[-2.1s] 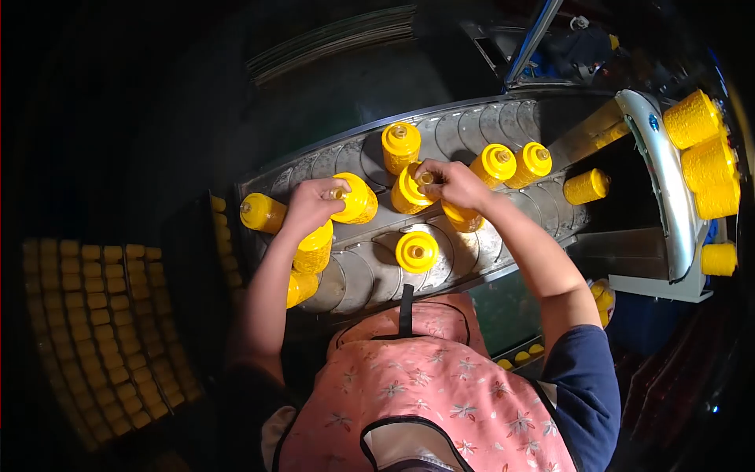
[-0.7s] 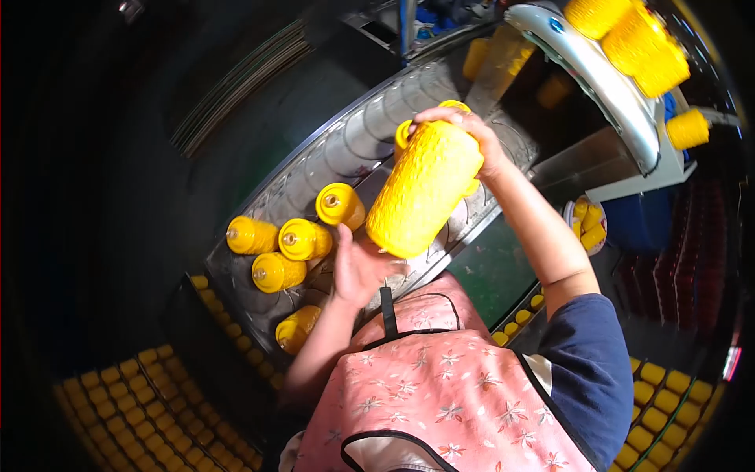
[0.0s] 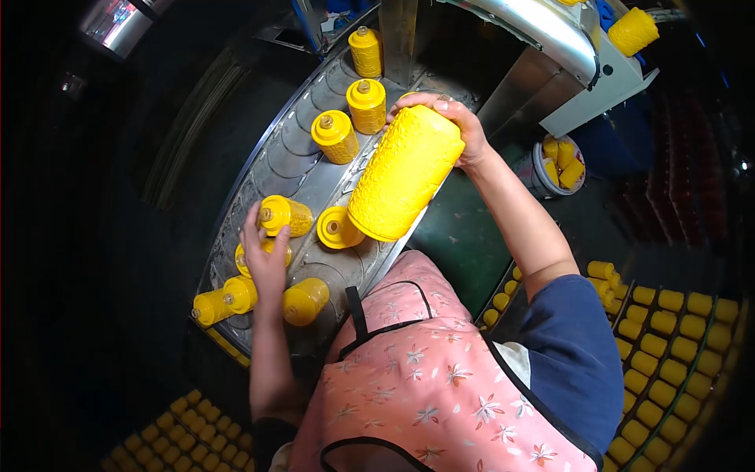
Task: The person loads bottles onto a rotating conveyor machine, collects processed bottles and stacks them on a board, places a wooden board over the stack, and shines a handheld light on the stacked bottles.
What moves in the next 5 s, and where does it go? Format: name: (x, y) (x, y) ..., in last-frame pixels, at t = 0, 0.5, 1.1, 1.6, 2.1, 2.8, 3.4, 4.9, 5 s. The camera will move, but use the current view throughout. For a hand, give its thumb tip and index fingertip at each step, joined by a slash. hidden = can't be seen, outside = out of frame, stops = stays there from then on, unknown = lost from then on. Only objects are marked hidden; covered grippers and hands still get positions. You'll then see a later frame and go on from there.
yellow textured bottle: (405, 173) (451, 125) (412, 157) (390, 163) (390, 163) hidden hidden hidden hidden
yellow textured bottle: (285, 216) (287, 221) (256, 256) (264, 305) (335, 246) (367, 230) (324, 227) stops
yellow textured bottle: hidden hidden hidden hidden (261, 268) (224, 320) (271, 360) (376, 234) (386, 229)
yellow textured bottle: hidden hidden hidden hidden hidden (232, 259) (232, 259) (258, 306) (260, 310)
left hand: (288, 232)/(260, 206) (276, 224)/(258, 204) (231, 250)/(230, 240) (217, 271)/(227, 260) (241, 250)/(230, 237) (207, 299)/(206, 282) (219, 321)/(231, 298) (253, 305)/(239, 299) (250, 308)/(240, 300)
right hand: (442, 104)/(397, 108) (466, 73)/(433, 75) (426, 137)/(432, 110) (299, 285)/(290, 265) (372, 205)/(312, 240) (376, 242)/(388, 202) (328, 327)/(303, 322) (376, 255)/(380, 216) (389, 254)/(392, 216)

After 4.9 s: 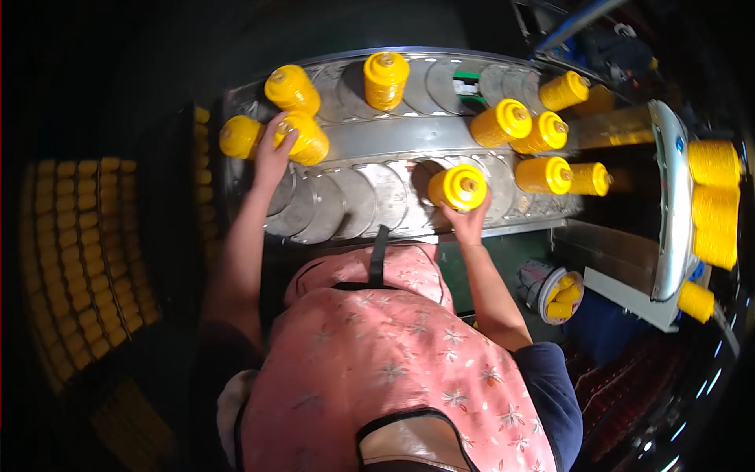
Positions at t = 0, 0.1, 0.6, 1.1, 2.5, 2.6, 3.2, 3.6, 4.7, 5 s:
yellow textured bottle: (458, 189) (463, 193) (686, 190) (686, 190) (686, 190) (686, 190) hidden hidden hidden hidden
yellow textured bottle: (302, 138) (301, 143) (378, 164) (402, 169) (579, 165) (579, 165) (579, 165) (579, 165) hidden hidden
bunch of three yellow bottles: hidden hidden hidden hidden (543, 103) (540, 103) (568, 103) (666, 123) hidden hidden
bunch of three yellow bottles: hidden hidden hidden hidden (737, 219) (737, 219) (728, 211) (730, 282) (711, 286) (712, 289)
left hand: (297, 133)/(289, 114) (293, 132)/(289, 115) (334, 109)/(361, 108) (387, 97)/(397, 111) (547, 92)/(553, 80) (556, 94)/(561, 81) (579, 104)/(578, 92) (676, 96)/(676, 87) unknown
right hand: (444, 204)/(480, 181) (454, 214)/(490, 192) (390, 231)/(425, 167) (453, 184)/(403, 180) (688, 292)/(693, 282) (729, 274)/(736, 271) unknown

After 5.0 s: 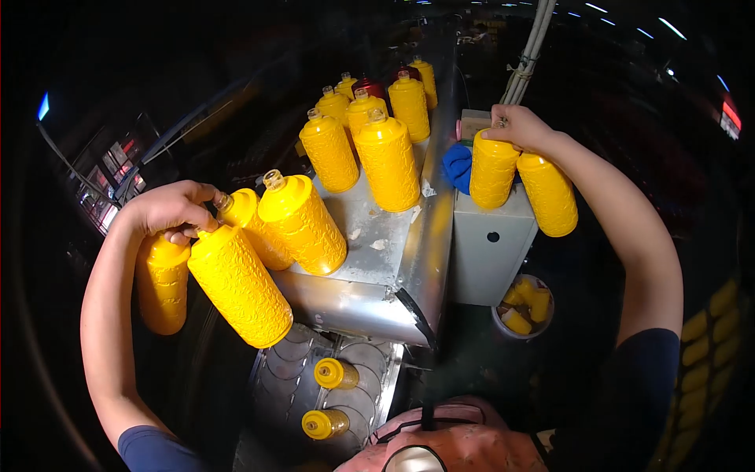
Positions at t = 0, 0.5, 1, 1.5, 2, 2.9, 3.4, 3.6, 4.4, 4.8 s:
bunch of three yellow bottles: (224, 274) (225, 291) (195, 311) (222, 326) (238, 467) hidden hidden hidden hidden hidden
bunch of three yellow bottles: (521, 183) (495, 214) (314, 252) (344, 245) (353, 314) hidden hidden hidden hidden hidden
left hand: (213, 230)/(227, 212) (208, 254)/(229, 234) (179, 287)/(199, 259) (202, 308)/(212, 272) (202, 466)/(194, 431) unknown
right hand: (489, 138)/(505, 134) (465, 147)/(494, 144) (245, 224)/(253, 197) (276, 212)/(295, 209) (280, 315)/(289, 294) unknown

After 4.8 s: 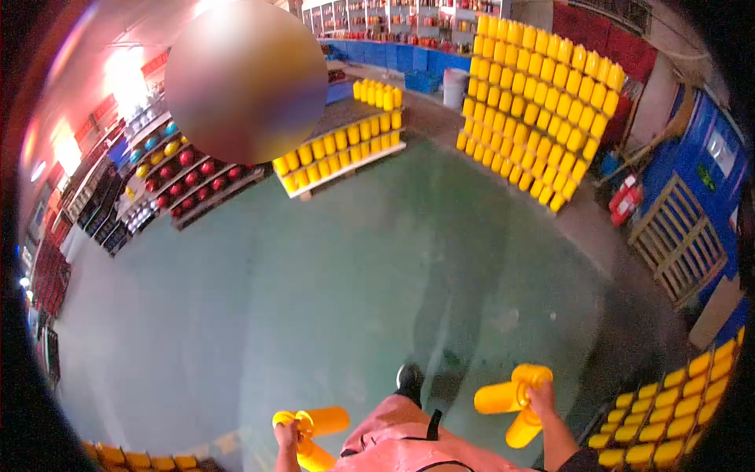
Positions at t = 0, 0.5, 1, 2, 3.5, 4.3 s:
bunch of three yellow bottles: (311, 434) (346, 184) (341, 122) (311, 74) (314, 85) (312, 79)
bunch of three yellow bottles: (516, 401) (503, 229) (423, 106) (331, 65) (331, 74) (334, 72)
left hand: (292, 418)/(290, 421) (335, 173)/(330, 178) (330, 121)/(328, 123) (311, 69)/(308, 72) (314, 82)/(315, 83) (310, 77)/(307, 78)
right hand: (525, 387)/(534, 377) (506, 221)/(512, 215) (427, 103)/(429, 101) (329, 65)/(330, 64) (330, 73)/(330, 73) (334, 70)/(334, 70)

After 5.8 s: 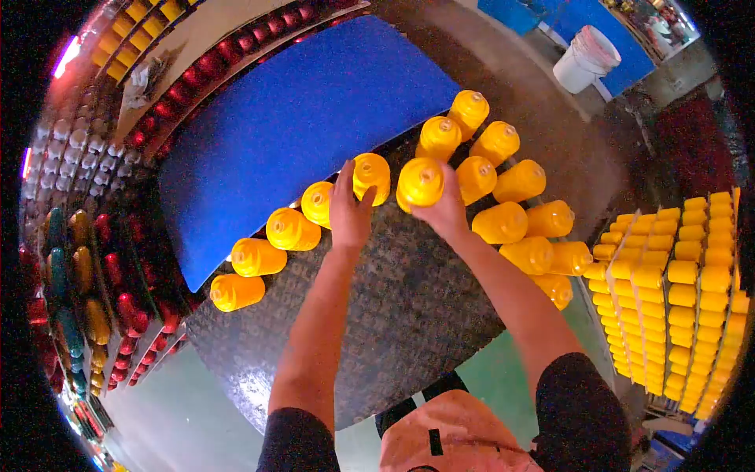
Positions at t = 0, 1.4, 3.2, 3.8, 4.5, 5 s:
left hand: (372, 191)/(351, 164) (324, 207)/(307, 194) outside outside outside unknown
right hand: (408, 207)/(433, 166) (436, 146)/(448, 109) outside outside outside outside

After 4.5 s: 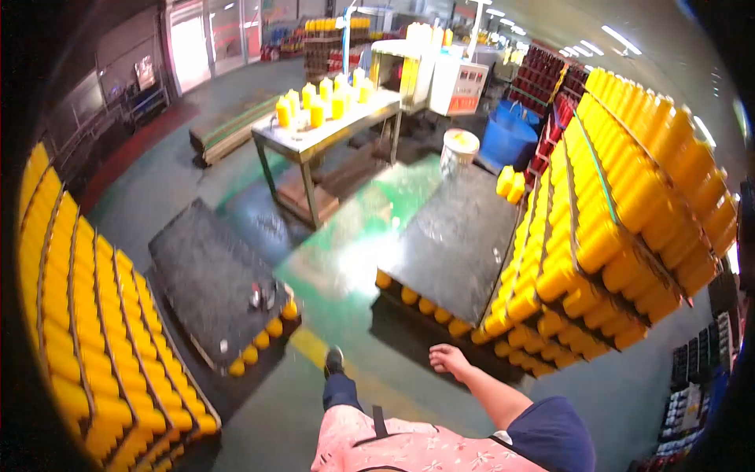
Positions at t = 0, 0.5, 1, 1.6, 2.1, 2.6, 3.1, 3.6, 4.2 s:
pair of yellow bottles: (505, 183) (505, 183) (505, 183) (505, 183) (505, 183) (505, 183) (510, 185) (479, 165) (401, 122)
pair of yellow bottles: (517, 189) (517, 189) (517, 189) (517, 189) (517, 189) (517, 189) (515, 190) (497, 177) (459, 145)
left hand: (292, 449)/(294, 453) (305, 141)/(306, 143) (370, 108)/(369, 110) (438, 105)/(438, 109) (515, 138)/(516, 140) (532, 158)/(535, 159) (529, 157)/(531, 158) (501, 132)/(503, 134) (422, 75)/(419, 77)
right hand: (434, 356)/(431, 353) (418, 289)/(416, 294) (409, 117)/(410, 120) (424, 179)/(424, 181) (477, 138)/(476, 142) (513, 156)/(517, 159) (531, 164)/(534, 166) (512, 146)/(514, 148) (459, 107)/(459, 106)

